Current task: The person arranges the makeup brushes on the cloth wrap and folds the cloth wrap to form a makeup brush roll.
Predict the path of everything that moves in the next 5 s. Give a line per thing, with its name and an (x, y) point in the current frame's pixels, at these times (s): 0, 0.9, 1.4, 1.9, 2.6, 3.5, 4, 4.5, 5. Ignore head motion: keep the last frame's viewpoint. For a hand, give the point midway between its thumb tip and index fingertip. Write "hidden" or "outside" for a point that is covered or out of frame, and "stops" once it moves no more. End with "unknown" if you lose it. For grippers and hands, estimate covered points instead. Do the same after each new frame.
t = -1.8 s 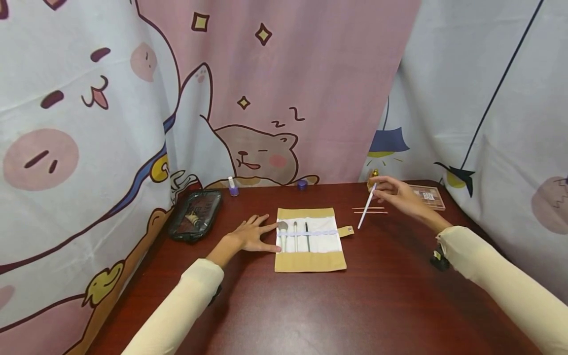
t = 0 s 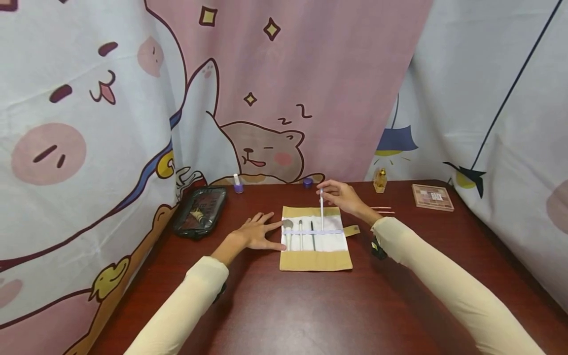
pale lavender makeup brush: (322, 210) (321, 228) (323, 234) stops
right hand: (326, 191) (324, 211) (326, 220) (327, 224) (337, 218) (377, 203) (393, 206) (397, 210) (396, 213)

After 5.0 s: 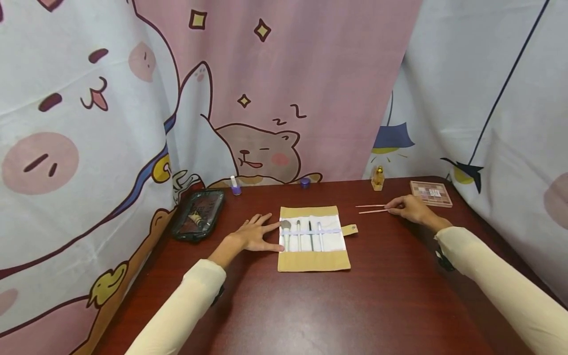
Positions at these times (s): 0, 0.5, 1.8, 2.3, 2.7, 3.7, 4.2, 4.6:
thin pink makeup brush: (375, 211) (379, 214) (363, 207) (342, 208) (330, 212) (328, 227) (330, 235) (330, 237)
right hand: (394, 211) (397, 212) (369, 190) (347, 192) (334, 196) (331, 211) (332, 222) (334, 226)

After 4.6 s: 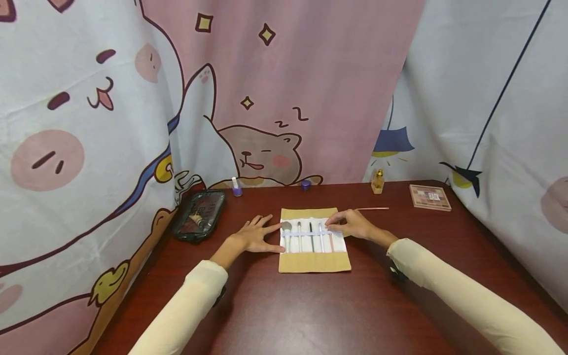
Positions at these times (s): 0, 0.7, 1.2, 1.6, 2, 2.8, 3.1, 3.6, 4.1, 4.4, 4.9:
thin pink makeup brush: (373, 208) (373, 208) (373, 208) (373, 208) (373, 208) (373, 208) (370, 210) (370, 214) (363, 212) (363, 211) (348, 210)
right hand: (334, 227) (336, 226) (347, 215) (359, 208) (377, 202) (390, 209) (390, 212) (388, 213) (379, 210) (373, 199) (356, 196)

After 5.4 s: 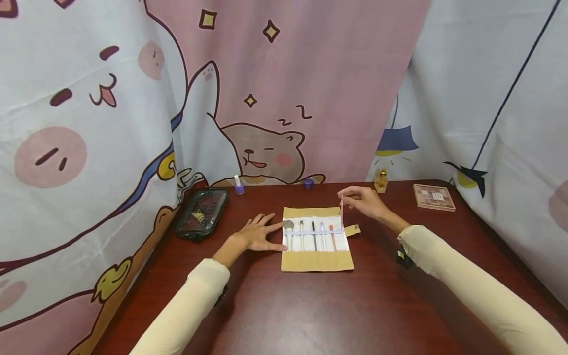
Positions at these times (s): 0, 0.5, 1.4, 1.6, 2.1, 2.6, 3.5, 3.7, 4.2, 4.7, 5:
yellow cloth brush wrap with white lining: (316, 239) (316, 239) (316, 239) (316, 239) (316, 239) (316, 239) (312, 232) (311, 228) (315, 230) stops
pale lavender makeup brush: (323, 236) (323, 236) (323, 236) (323, 236) (323, 236) (323, 236) (318, 226) stops
thin pink makeup brush: (333, 238) (333, 238) (333, 238) (333, 238) (333, 238) (333, 238) (327, 222) (325, 216) (316, 214) stops
thin pink makeup brush: (342, 212) (338, 217) (339, 234) (340, 237) (340, 239) (340, 240) (331, 219) (329, 214) (316, 210) stops
right hand: (346, 197) (342, 203) (343, 224) (343, 226) (343, 232) (344, 234) (338, 234) (337, 247) (355, 235) (349, 249) (350, 245)

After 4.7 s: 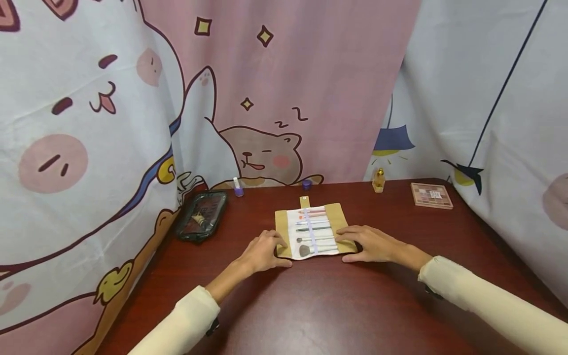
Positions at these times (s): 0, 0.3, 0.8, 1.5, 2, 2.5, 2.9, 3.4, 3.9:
thin pink makeup brush: (312, 216) (314, 217) (318, 224) (318, 227) (317, 232) hidden hidden hidden hidden
thin pink makeup brush: (312, 212) (314, 213) (318, 221) (318, 223) (317, 227) hidden hidden hidden hidden
left hand: (295, 256) (294, 252) (290, 240) (296, 239) (298, 246) (295, 231) (295, 229) (303, 222) (311, 220)
right hand: (346, 249) (347, 244) (347, 233) (345, 236) (344, 247) (340, 228) (334, 224) (318, 229) (317, 230)

